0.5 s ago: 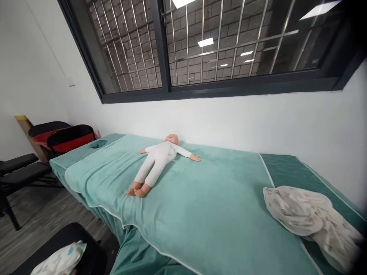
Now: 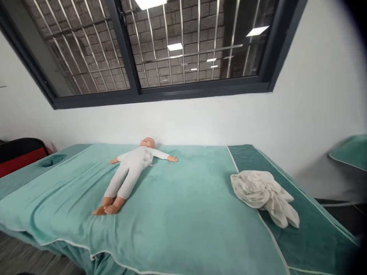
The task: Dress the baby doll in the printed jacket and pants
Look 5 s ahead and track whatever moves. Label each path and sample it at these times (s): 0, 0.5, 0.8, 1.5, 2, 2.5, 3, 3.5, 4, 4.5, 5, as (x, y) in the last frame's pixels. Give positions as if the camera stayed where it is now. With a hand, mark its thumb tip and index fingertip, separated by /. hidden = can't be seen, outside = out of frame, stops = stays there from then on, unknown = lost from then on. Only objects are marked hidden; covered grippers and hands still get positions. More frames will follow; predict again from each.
cream printed baby jacket: (251, 189) (251, 189) (245, 176) (203, 174) (200, 181) (197, 178) (209, 188) (196, 184) (202, 188) (228, 188) (231, 198)
cream printed baby pants: (280, 207) (280, 207) (282, 194) (230, 196) (232, 194) (217, 189) (224, 183) (228, 187) (231, 182) (311, 183) (347, 190)

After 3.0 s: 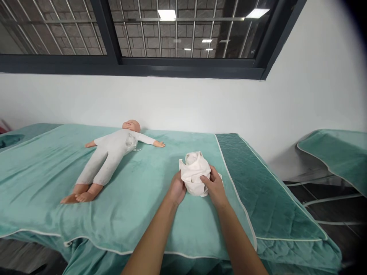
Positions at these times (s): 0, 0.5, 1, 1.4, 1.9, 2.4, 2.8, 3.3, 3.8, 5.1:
cream printed baby jacket: (194, 174) (181, 170) (186, 174) (212, 174) (214, 184) (196, 192) (196, 195) (173, 207) (173, 183) (188, 180)
cream printed baby pants: (209, 170) (213, 173) (216, 168) (287, 168) (315, 174) (243, 172) (246, 177) (254, 187) stops
left hand: (187, 167)/(192, 165) (164, 163)/(176, 155) (170, 163)/(187, 160) (168, 162)/(180, 160) (173, 164)/(171, 162) (155, 166)/(155, 167) (164, 190)/(164, 192) (167, 173)/(166, 170) (136, 144)/(144, 136) (149, 150)/(143, 150)
right hand: (200, 176)/(204, 165) (222, 168)/(217, 163) (208, 171)/(212, 161) (284, 161)/(299, 151) (315, 161)/(330, 148) (245, 173)/(248, 162) (239, 175)/(240, 161) (172, 179)/(175, 179) (187, 163)/(194, 163) (222, 154)/(218, 150)

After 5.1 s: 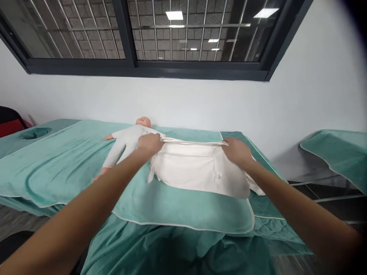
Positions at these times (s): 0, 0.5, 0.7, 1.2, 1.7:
cream printed baby jacket: (196, 167) (188, 168) (189, 165) (187, 152) (186, 156)
left hand: (164, 140)/(158, 141) (178, 159)/(176, 155) (178, 153)/(175, 147) (179, 143)/(175, 137) (180, 148)/(173, 144)
right hand: (226, 146)/(223, 142) (197, 163)/(199, 158) (197, 158)/(202, 150) (195, 147)/(200, 140) (194, 149)/(197, 145)

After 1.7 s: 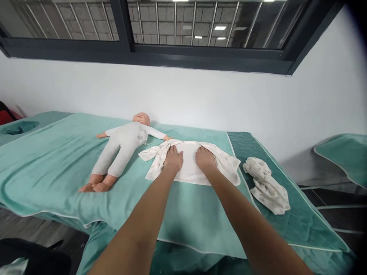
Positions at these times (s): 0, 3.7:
cream printed baby jacket: (190, 162) (198, 167)
left hand: (181, 151)/(174, 145) (105, 167)/(103, 160)
right hand: (198, 152)/(201, 147) (165, 190)/(161, 190)

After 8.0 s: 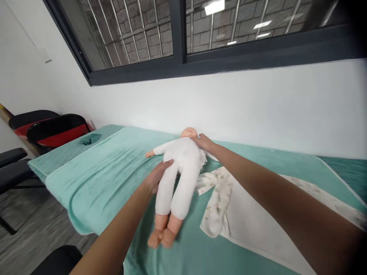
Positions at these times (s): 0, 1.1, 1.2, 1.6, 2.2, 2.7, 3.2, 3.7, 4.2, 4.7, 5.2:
baby doll with white cloth body: (182, 157) (289, 206) (284, 203) (307, 207) (302, 208) (313, 212) (314, 204) (316, 197) (301, 195) (295, 197) (298, 198)
cream printed baby jacket: (258, 218) (234, 215) (233, 214) (238, 208) (240, 207) (237, 206) (237, 204) (230, 201) (325, 236) (311, 232) (306, 229)
left hand: (169, 162)/(179, 162) (241, 183)/(242, 180) (241, 184)/(243, 179) (226, 175)/(223, 172) (227, 170)/(224, 171) (237, 179)/(236, 172) (236, 176)/(234, 174) (235, 168)/(234, 165) (263, 152)/(261, 154) (233, 187)/(228, 182) (228, 192)/(226, 189)

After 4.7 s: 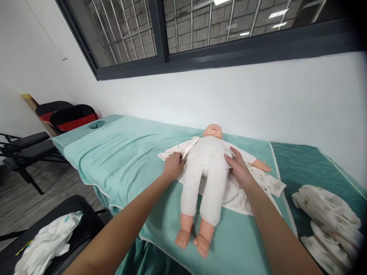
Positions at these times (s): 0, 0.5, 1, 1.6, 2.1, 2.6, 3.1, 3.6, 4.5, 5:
baby doll with white cloth body: (208, 157) (209, 157) (209, 157) (209, 157) (209, 157) (209, 157) (209, 157) (209, 157) (205, 150) (204, 148)
cream printed baby jacket: (232, 188) (232, 188) (233, 188) (233, 189) (233, 189) (231, 190) (232, 190) (237, 188) (240, 187) (238, 172)
left hand: (185, 157)/(184, 155) (182, 160)/(182, 160) (181, 160)/(182, 161) (182, 157)/(179, 150) (183, 152)/(180, 152) (202, 145)/(201, 146) (203, 172)/(203, 166) (213, 159)/(213, 163) (244, 154)/(248, 149) (237, 155)/(238, 151)
right hand: (225, 154)/(230, 146) (225, 154)/(229, 146) (225, 153)/(229, 146) (225, 153)/(229, 146) (225, 153)/(229, 145) (225, 153)/(229, 145) (224, 153)/(229, 146) (234, 151)/(233, 153) (249, 164)/(256, 169) (279, 151)/(272, 152)

